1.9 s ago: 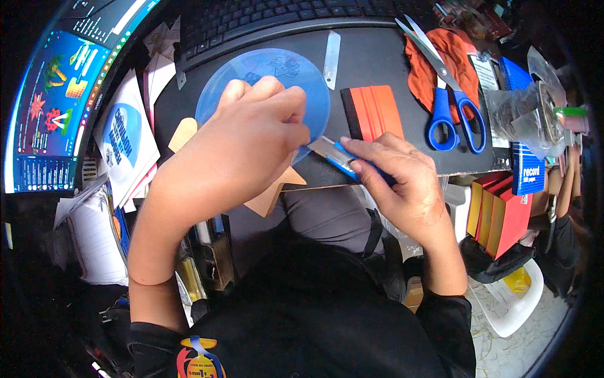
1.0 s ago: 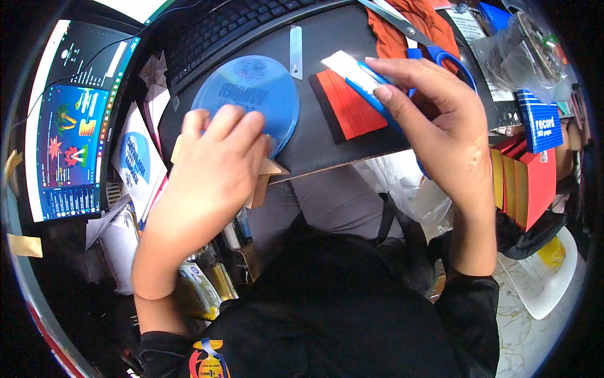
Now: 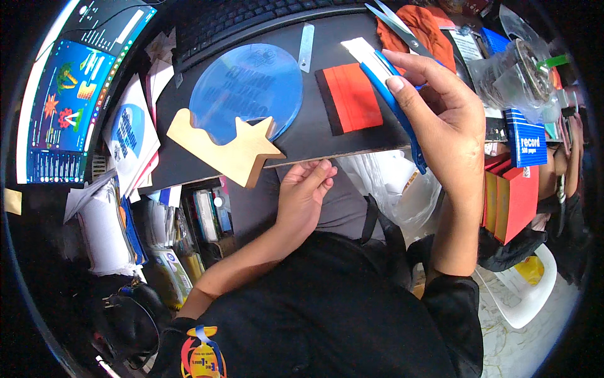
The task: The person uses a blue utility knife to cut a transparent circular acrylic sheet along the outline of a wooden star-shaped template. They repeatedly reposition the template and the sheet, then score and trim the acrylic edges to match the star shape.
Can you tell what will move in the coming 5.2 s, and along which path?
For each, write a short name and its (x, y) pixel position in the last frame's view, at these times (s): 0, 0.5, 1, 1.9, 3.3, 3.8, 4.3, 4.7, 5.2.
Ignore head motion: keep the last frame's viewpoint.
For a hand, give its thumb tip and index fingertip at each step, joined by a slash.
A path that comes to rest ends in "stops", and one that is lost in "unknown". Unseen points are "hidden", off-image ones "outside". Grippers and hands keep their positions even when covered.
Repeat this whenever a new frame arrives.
blue utility knife: (392, 99) (359, 88) (375, 98) stops
left hand: (321, 165)/(320, 162) (374, 194)/(375, 186) (385, 165)/(383, 161) (379, 153)/(377, 158) (374, 232)/(378, 223) (274, 182)/(222, 123) (273, 181)/(238, 139) (275, 183)/(241, 141) (242, 189)/(216, 150)
right hand: (392, 82)/(387, 55) (368, 88)/(370, 78) (407, 185)/(406, 185) (386, 161)/(387, 153) (388, 206)/(382, 201) (320, 152)/(282, 118) (349, 109)/(308, 84) (326, 124)/(287, 104) (358, 103)/(357, 78)

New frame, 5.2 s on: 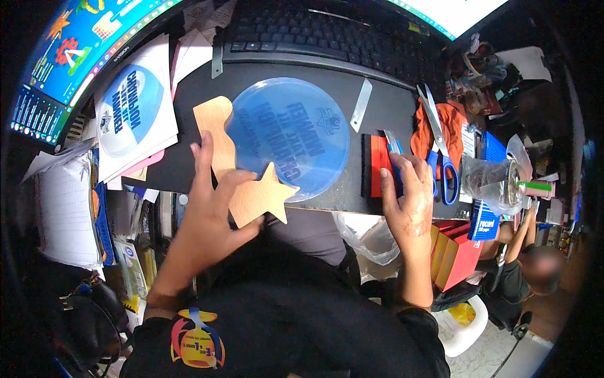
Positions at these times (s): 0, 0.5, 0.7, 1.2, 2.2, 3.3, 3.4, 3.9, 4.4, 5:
round acrylic sheet with wooden star base: (274, 149) (270, 143) (272, 142) (275, 135) (282, 133) stops
left hand: (259, 218)/(249, 174) (210, 198)/(224, 163) (199, 178)/(219, 149) (195, 117)/(200, 73) (245, 159)/(220, 92) (250, 158)/(207, 89) (248, 158)/(207, 90) (248, 157)/(212, 91) (246, 156)/(210, 89) (225, 140)/(232, 127)
right hand: (386, 174)/(395, 155) (363, 173)/(368, 144) (366, 186)/(365, 159) (352, 184)/(353, 158) (271, 172)/(253, 146) (270, 164)/(256, 148) (269, 166)/(254, 148) (266, 165)/(249, 147) (261, 167)/(249, 150) (268, 166)/(245, 145)

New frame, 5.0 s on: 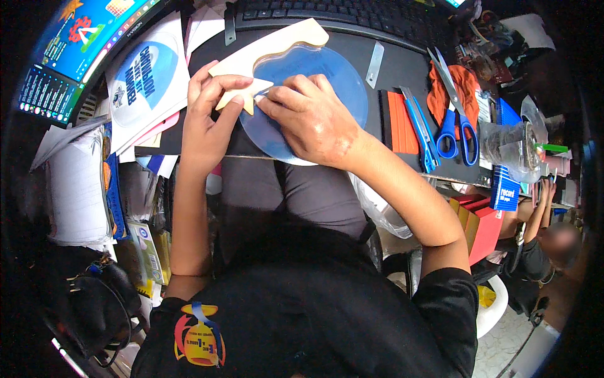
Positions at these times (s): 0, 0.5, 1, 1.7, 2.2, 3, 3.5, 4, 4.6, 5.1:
blue utility knife: (421, 131) (421, 131) (421, 131) (421, 131) (421, 131) (421, 131) (421, 131) (409, 124) (342, 101) (328, 92)
left hand: (241, 98)/(247, 85) (241, 98)/(241, 79) (240, 99)/(236, 77) (237, 97)/(224, 73) (239, 97)/(224, 72) (238, 96)/(224, 72) (235, 96)/(220, 72) (228, 87)/(227, 71) (241, 83)/(244, 83) (242, 87)/(247, 82)
right hand: (285, 123)/(261, 102) (284, 125)/(262, 104) (281, 122)/(257, 101) (289, 103)/(273, 95) (290, 108)/(275, 93) (275, 123)/(265, 113) (273, 158)/(271, 154) (394, 106)/(406, 88) (306, 115)/(288, 98) (276, 110)/(279, 84)

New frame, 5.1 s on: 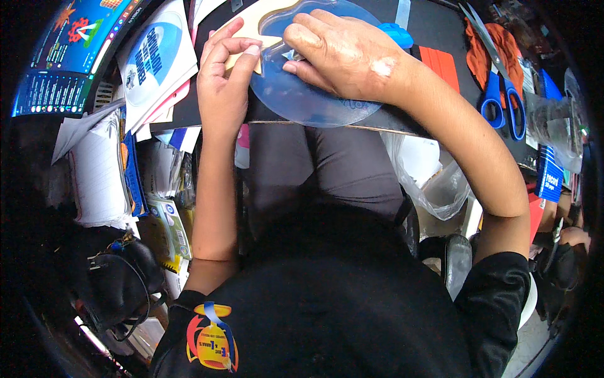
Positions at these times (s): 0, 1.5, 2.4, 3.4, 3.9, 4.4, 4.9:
left hand: (251, 48)/(257, 44) (240, 48)/(250, 45) (241, 50)/(250, 42) (252, 52)/(253, 45) (281, 61)/(253, 48) (291, 58)/(254, 41) (292, 54)/(255, 35)
right hand: (290, 69)/(290, 41) (311, 55)/(308, 39) (308, 53)/(307, 36) (313, 57)/(320, 36) (311, 56)/(316, 35) (321, 56)/(318, 30) (327, 49)/(326, 26)

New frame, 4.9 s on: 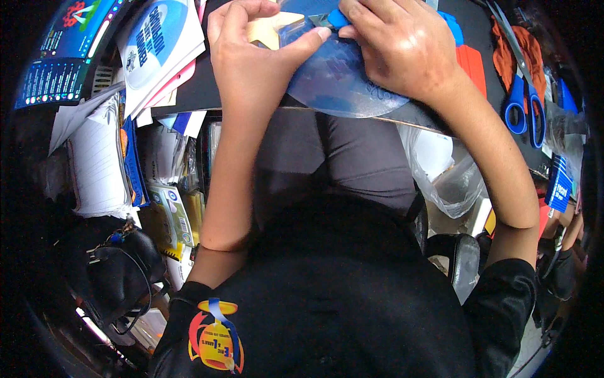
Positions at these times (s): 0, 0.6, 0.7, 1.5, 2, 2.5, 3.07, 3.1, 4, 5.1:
blue utility knife: (385, 23) (369, 27) (365, 26) (361, 25) (361, 26) (359, 29) (366, 27) (366, 27) (379, 97) (331, 113)
left hand: (312, 34)/(271, 12) (259, 38)/(266, 12) (262, 42)/(266, 12) (269, 46)/(268, 13) (271, 46)/(268, 13) (269, 47)/(270, 14) (268, 46)/(266, 9) (268, 46)/(267, 9) (279, 22)/(267, 18) (260, 43)/(263, 4)
right hand: (353, 32)/(354, 6) (329, 45)/(332, 19) (328, 45)/(330, 18) (326, 45)/(326, 18) (322, 46)/(321, 20) (319, 45)/(324, 26) (325, 47)/(333, 25) (326, 48)/(335, 25) (372, 39)/(361, 39) (305, 52)/(310, 51)

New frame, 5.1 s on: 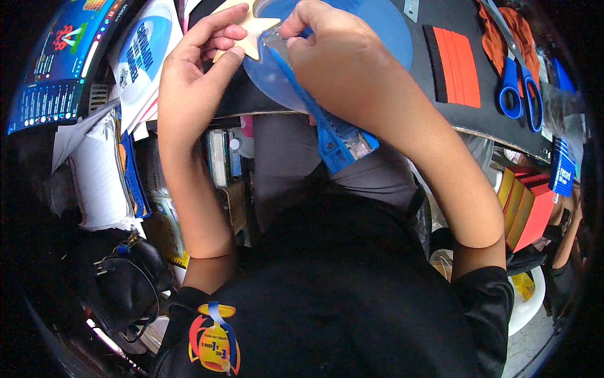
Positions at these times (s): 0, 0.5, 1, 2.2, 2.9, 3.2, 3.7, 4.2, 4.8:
blue utility knife: (319, 113) (311, 112) (305, 115) (306, 119) (306, 121) (308, 125) (307, 126) (307, 130) (309, 138)
left hand: (241, 51)/(242, 12) (243, 51)/(235, 13) (248, 53)/(240, 11) (257, 69)/(254, 21) (253, 67)/(254, 24) stops
right hand: (288, 55)/(293, 53) (278, 57)/(288, 49) (275, 70)/(280, 58) (268, 64)/(280, 55) (273, 63)/(279, 55) (280, 60)/(285, 55) (282, 62)/(284, 55) (276, 52)/(275, 47) (274, 60)/(271, 52)

